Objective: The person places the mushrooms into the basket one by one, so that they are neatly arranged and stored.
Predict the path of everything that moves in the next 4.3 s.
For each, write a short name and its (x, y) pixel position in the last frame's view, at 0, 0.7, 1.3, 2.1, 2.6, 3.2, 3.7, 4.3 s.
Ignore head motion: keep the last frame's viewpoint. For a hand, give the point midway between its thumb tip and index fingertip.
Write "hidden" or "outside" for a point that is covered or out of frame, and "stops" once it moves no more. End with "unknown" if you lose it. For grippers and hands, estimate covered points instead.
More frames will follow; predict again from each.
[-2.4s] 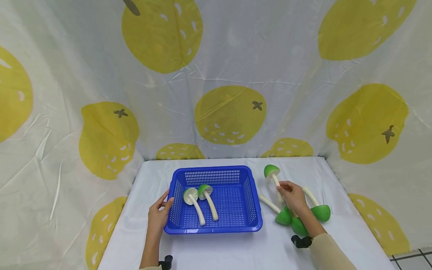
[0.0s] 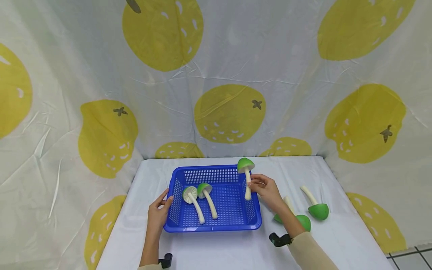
green-capped toy mushroom: (247, 173) (237, 174) (229, 179) (226, 185) (225, 187) (222, 192) (226, 193) (221, 193)
right hand: (254, 181) (244, 183) (235, 187) (232, 193) (232, 195) (234, 198) (234, 196) (235, 192)

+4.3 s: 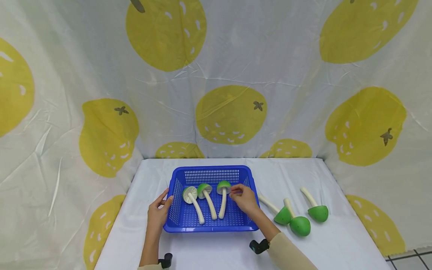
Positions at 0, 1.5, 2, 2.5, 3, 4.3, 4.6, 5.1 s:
right hand: (235, 193) (266, 186) (283, 189) (294, 197) (298, 205) (298, 212) (299, 209) (300, 202)

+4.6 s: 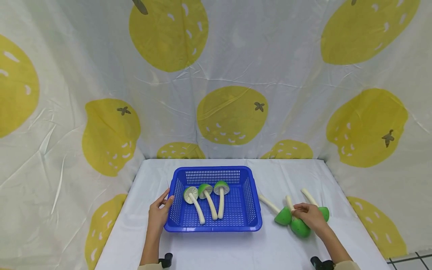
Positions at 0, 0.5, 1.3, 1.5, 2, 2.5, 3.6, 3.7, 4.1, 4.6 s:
green-capped toy mushroom: (297, 221) (298, 214) (293, 206) (292, 203) (286, 200) (275, 196) (251, 194) (250, 194) (240, 197) (230, 201)
right hand: (299, 210) (301, 203) (296, 193) (295, 191) (289, 188) (278, 183) (254, 182) (252, 183) (243, 187) (233, 190)

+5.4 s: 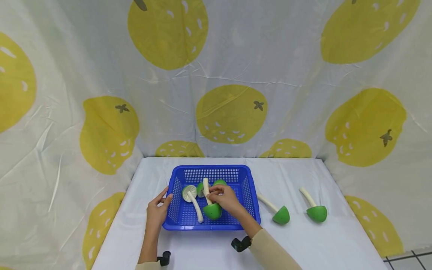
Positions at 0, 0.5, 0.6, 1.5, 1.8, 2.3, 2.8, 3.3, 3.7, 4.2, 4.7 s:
right hand: (212, 194) (206, 196) (205, 196) (205, 200) (205, 201) (206, 199) (213, 196) (225, 191) (232, 187) (243, 184) (256, 181)

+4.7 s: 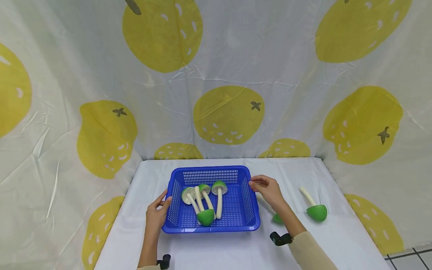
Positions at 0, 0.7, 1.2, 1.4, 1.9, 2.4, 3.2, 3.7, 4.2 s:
green-capped toy mushroom: (277, 218) (277, 218) (277, 218) (277, 218) (277, 218) (278, 212) (277, 210) (279, 206) (279, 201)
right hand: (255, 181) (266, 184) (270, 186) (271, 188) (273, 192) (274, 200) (278, 201) (279, 194) (279, 189)

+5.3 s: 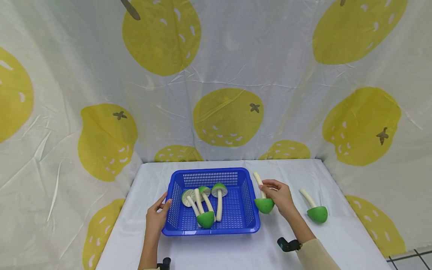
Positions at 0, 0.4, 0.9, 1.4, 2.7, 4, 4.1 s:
green-capped toy mushroom: (263, 198) (257, 195) (247, 193) (240, 195) (228, 202) (221, 209) (220, 209)
right hand: (266, 184) (261, 181) (250, 180) (243, 182) (229, 189) (223, 196) (223, 197)

